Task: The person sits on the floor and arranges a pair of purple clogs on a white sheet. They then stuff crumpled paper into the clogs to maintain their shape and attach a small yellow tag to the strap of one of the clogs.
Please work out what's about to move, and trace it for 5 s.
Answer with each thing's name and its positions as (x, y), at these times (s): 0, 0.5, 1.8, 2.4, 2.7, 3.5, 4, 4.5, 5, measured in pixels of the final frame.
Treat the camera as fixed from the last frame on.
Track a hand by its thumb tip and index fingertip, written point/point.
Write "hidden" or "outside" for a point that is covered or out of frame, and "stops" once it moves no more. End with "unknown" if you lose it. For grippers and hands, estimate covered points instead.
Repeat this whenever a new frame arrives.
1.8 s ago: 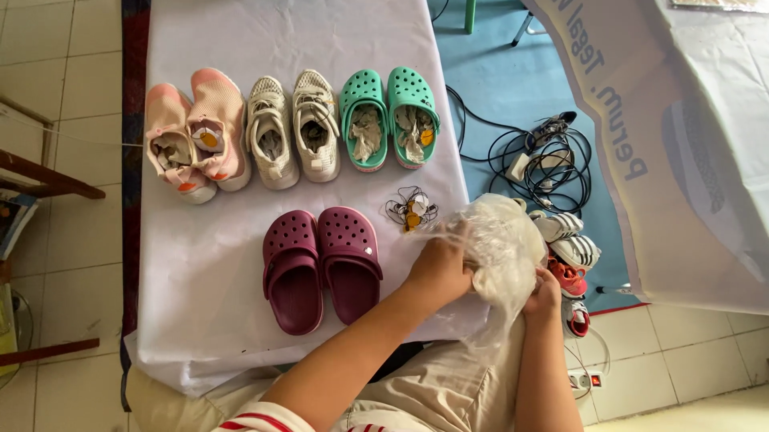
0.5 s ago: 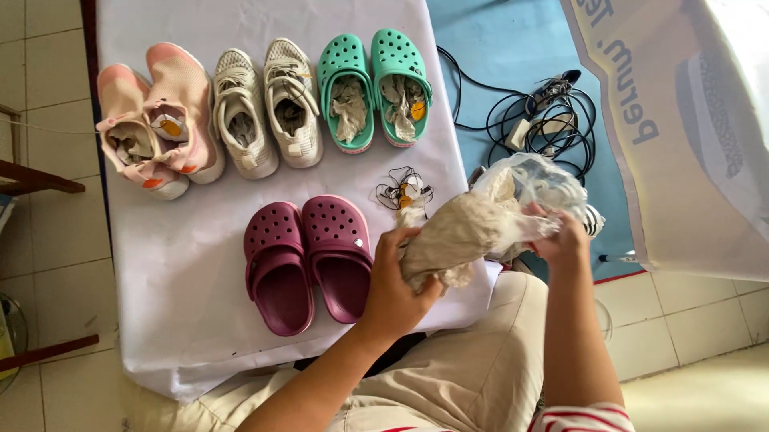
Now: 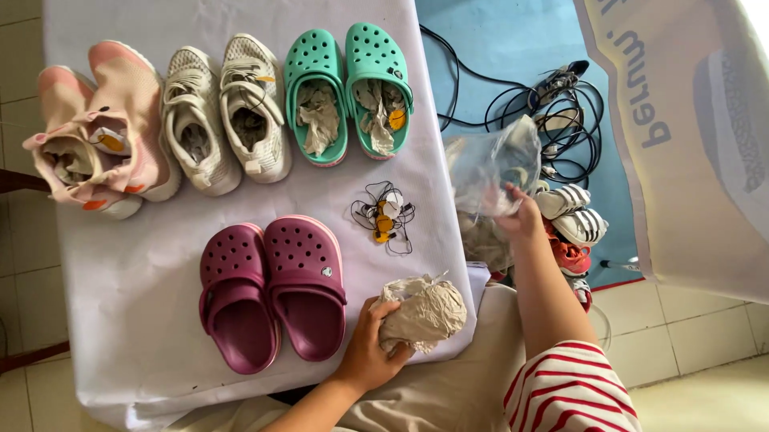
clear plastic bag: (493, 174) (504, 227) (519, 279) stops
large crumpled paper wad: (424, 312) (429, 301) outside outside outside outside outside outside outside
small crumpled paper piece: hidden hidden (332, 350) (331, 413) (358, 405) (299, 392) (250, 354) (215, 355) (258, 372)
left hand: (407, 345)/(396, 305) (403, 346)/(397, 307) (346, 386)/(328, 337) (334, 424)/(331, 366) outside/(372, 381) (301, 382)/(294, 329) (244, 359)/(242, 345) (193, 362)/(191, 335) (250, 356)/(251, 347)
right hand: (514, 186)/(510, 186) (558, 238)/(556, 239) (402, 340)/(402, 275) (417, 365)/(434, 307) (455, 372)/(476, 316) (418, 313)/(428, 278) (421, 262)/(446, 245) (396, 300)/(437, 272) (258, 393)/(257, 352)

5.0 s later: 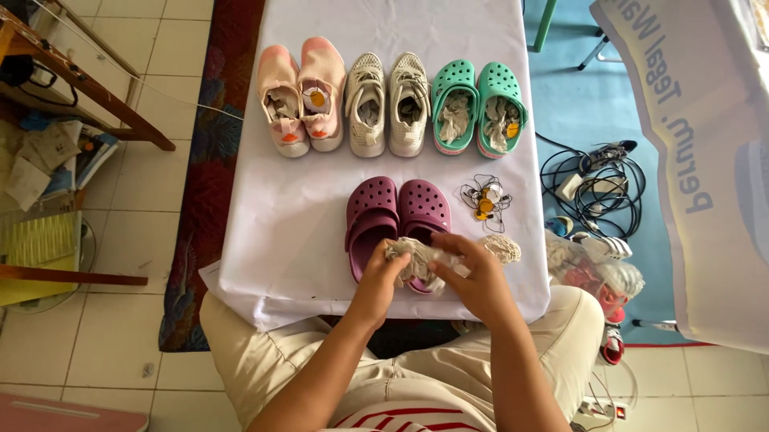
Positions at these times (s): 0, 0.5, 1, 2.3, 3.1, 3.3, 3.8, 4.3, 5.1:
small crumpled paper piece: (417, 260) (420, 266) (407, 259) (393, 253) (448, 264) (442, 271) (425, 269) (419, 275) (437, 266)
left hand: (406, 253)/(402, 251) (419, 260)/(410, 253) (402, 254)/(399, 246) (368, 235)/(364, 235) (427, 312)/(415, 299) (407, 251)/(396, 247) (427, 261)/(417, 263) (396, 241)/(395, 262) (435, 298)/(422, 230)
right hand: (427, 266)/(431, 238) (429, 269)/(437, 265) (425, 266)/(428, 255) (436, 258)/(434, 269) (484, 242)/(479, 242) (474, 243)/(468, 241) (431, 272)/(443, 232) (443, 259)/(440, 253) (460, 247)/(459, 240)

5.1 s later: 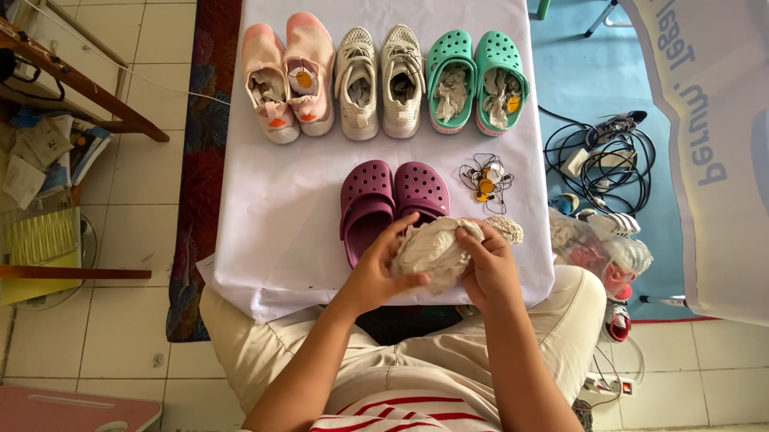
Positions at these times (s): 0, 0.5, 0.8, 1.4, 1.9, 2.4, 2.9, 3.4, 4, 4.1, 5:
small crumpled paper piece: (434, 252) (424, 261) (417, 261) (426, 252) (436, 261) (424, 270) (421, 254) (379, 245) (374, 237) (372, 234) (376, 223)
left hand: (432, 286)/(417, 216) (397, 228)/(400, 239) (387, 228)/(390, 226) (379, 227)/(376, 214) (425, 251)/(423, 254) (406, 240)/(413, 242) (421, 268)/(420, 231) (376, 250)/(365, 224) (387, 259)/(376, 242) (395, 258)/(381, 247) (401, 224)/(390, 232)
right hand: (458, 231)/(458, 224) (459, 232)/(451, 234) (453, 230)/(442, 228) (468, 227)/(458, 228) (461, 232)/(449, 235) (450, 232)/(450, 245) (440, 237)/(438, 227) (433, 238)/(435, 222) (429, 247)/(428, 237) (417, 264)/(410, 250) (393, 291)/(393, 268)

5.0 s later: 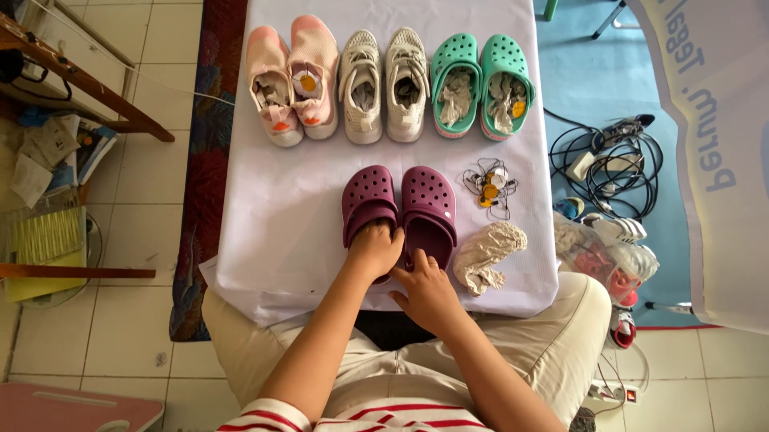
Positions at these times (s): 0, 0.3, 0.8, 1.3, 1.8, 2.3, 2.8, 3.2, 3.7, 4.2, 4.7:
large crumpled paper wad: (487, 251) (487, 251) (487, 251) (487, 251) (487, 251) (491, 238) (447, 246) (445, 249) (439, 231) (423, 251) (396, 264)
small crumpled paper piece: (376, 228) (376, 229) (375, 229) (374, 232) (364, 239) stops
left hand: (402, 230)/(390, 237) (411, 223)/(391, 237) (383, 246)/(385, 229) (377, 253)/(384, 236) (408, 254)/(414, 228) (439, 262)/(440, 251) (435, 277)/(436, 256) (437, 270)/(432, 275) (432, 259)/(432, 247) (405, 239)/(402, 217) (420, 242)/(407, 233)
right hand: (393, 297)/(394, 274) (388, 299)/(388, 276) (395, 293)/(393, 275) (397, 289)/(392, 268) (499, 235)/(532, 229) (509, 245)/(524, 207) (471, 247)/(487, 216) (471, 240)/(490, 211) (440, 252)/(447, 226) (421, 263)/(426, 248) (406, 282)/(405, 274)

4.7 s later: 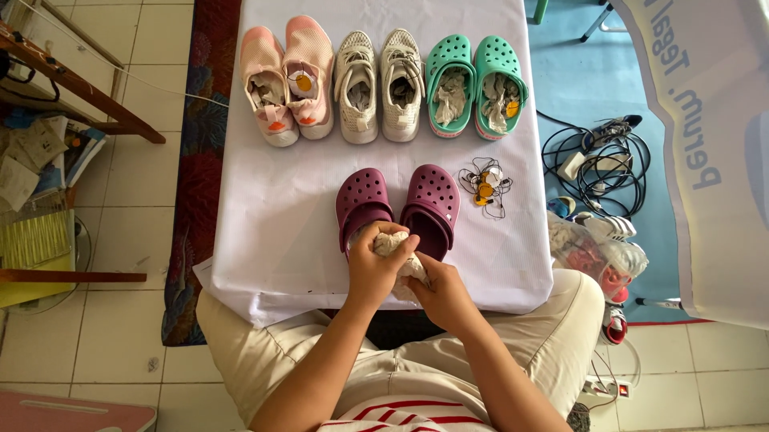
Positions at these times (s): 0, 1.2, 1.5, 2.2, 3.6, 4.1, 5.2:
large crumpled paper wad: (401, 259) (401, 269) (410, 269) (418, 266) (416, 267) (411, 281) (421, 256)
left hand: (420, 240)/(406, 231) (384, 219)/(407, 239) (411, 244)/(416, 222) (419, 251)/(404, 225) (422, 245)/(431, 234) (415, 238)/(398, 261) (438, 257)/(415, 226)
right hand: (405, 281)/(405, 273) (395, 286)/(396, 271) (405, 282)/(407, 262) (407, 273)/(413, 254) (414, 276)/(418, 272) (405, 286)/(416, 282) (420, 272)/(433, 228)

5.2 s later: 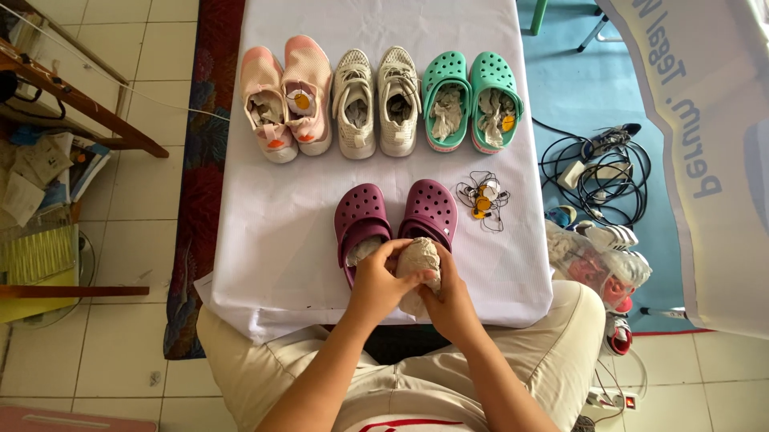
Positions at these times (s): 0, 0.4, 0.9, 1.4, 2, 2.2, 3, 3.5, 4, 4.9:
large crumpled paper wad: (418, 271) (408, 282) (436, 262) (443, 256) (439, 260) (433, 261) (428, 271) (426, 274) (434, 286) (417, 267)
left hand: (434, 272)/(411, 241) (424, 272)/(408, 252) (407, 266)/(397, 250) (419, 261)/(416, 249) (414, 289)/(406, 250) (404, 282)/(400, 247) (414, 281)/(415, 269) (426, 283)/(410, 295) (436, 285)/(418, 306) (412, 270)/(403, 249)
right hand: (418, 287)/(430, 242) (402, 295)/(417, 244) (430, 266)/(462, 231) (437, 262)/(483, 246) (440, 260)/(463, 249) (430, 267)/(458, 249) (421, 287)/(447, 245) (445, 257)/(441, 239) (446, 246)/(443, 247) (441, 261)/(456, 246)

